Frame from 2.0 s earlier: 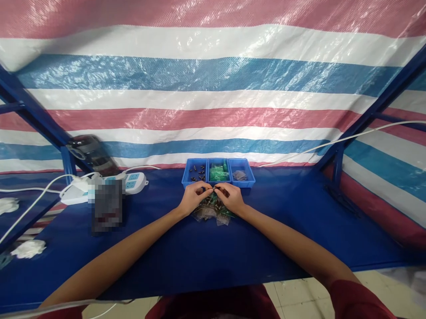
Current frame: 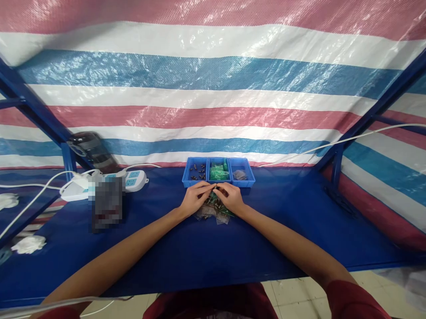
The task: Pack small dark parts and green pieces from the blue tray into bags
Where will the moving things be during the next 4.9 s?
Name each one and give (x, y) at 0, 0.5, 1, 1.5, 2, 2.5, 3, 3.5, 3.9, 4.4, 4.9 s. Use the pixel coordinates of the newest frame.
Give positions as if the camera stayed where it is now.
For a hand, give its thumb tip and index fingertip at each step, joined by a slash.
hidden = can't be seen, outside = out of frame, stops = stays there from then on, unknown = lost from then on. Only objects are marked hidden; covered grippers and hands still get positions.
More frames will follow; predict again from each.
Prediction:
right hand: (216, 191)/(215, 188) (217, 192)/(221, 197) (217, 191)/(217, 191) (216, 191)/(222, 198) (216, 191)/(217, 195) (222, 188)/(215, 180) (217, 189)/(215, 186) (220, 188)/(215, 186) (220, 188)/(217, 181) (220, 189)/(215, 189) (214, 194)/(217, 192)

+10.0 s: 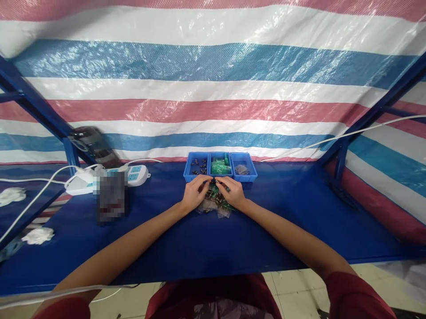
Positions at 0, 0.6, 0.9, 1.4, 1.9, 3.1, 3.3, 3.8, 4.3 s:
right hand: (219, 185)/(214, 180) (220, 184)/(215, 180) (221, 183)/(214, 180) (216, 187)/(215, 184) (215, 188)/(224, 191) (228, 182)/(222, 182) (228, 184)/(221, 182) (229, 179)/(225, 171) (228, 180)/(224, 167)

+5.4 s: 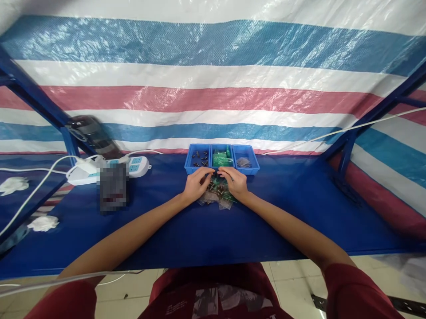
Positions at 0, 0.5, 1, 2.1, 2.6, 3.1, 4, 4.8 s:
left hand: (211, 176)/(215, 172) (211, 176)/(215, 172) (212, 176)/(216, 172) (211, 176)/(214, 172) (215, 179)/(216, 174) (214, 179)/(216, 174) (198, 192)/(196, 191) (207, 167)/(210, 165)
right hand: (225, 173)/(218, 168) (226, 172)/(220, 174) (227, 173)/(221, 163) (221, 175)/(216, 172) (222, 174)/(217, 174) (220, 176)/(217, 177) (222, 174)/(218, 176) (227, 171)/(222, 170)

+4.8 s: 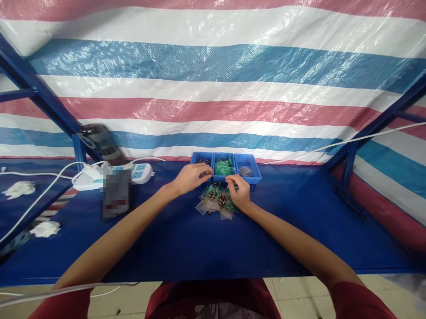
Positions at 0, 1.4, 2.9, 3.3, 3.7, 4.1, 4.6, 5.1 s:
small dark part: (212, 174) (217, 186) stops
left hand: (210, 176)/(213, 174) (218, 188)/(214, 187) (214, 186)/(218, 180) (214, 186)/(217, 180) (215, 187)/(218, 182) stops
right hand: (230, 181)/(225, 180) (220, 188)/(218, 187) (222, 186)/(219, 187) (220, 189)/(217, 184) (219, 191)/(217, 186) (221, 187)/(219, 184) stops

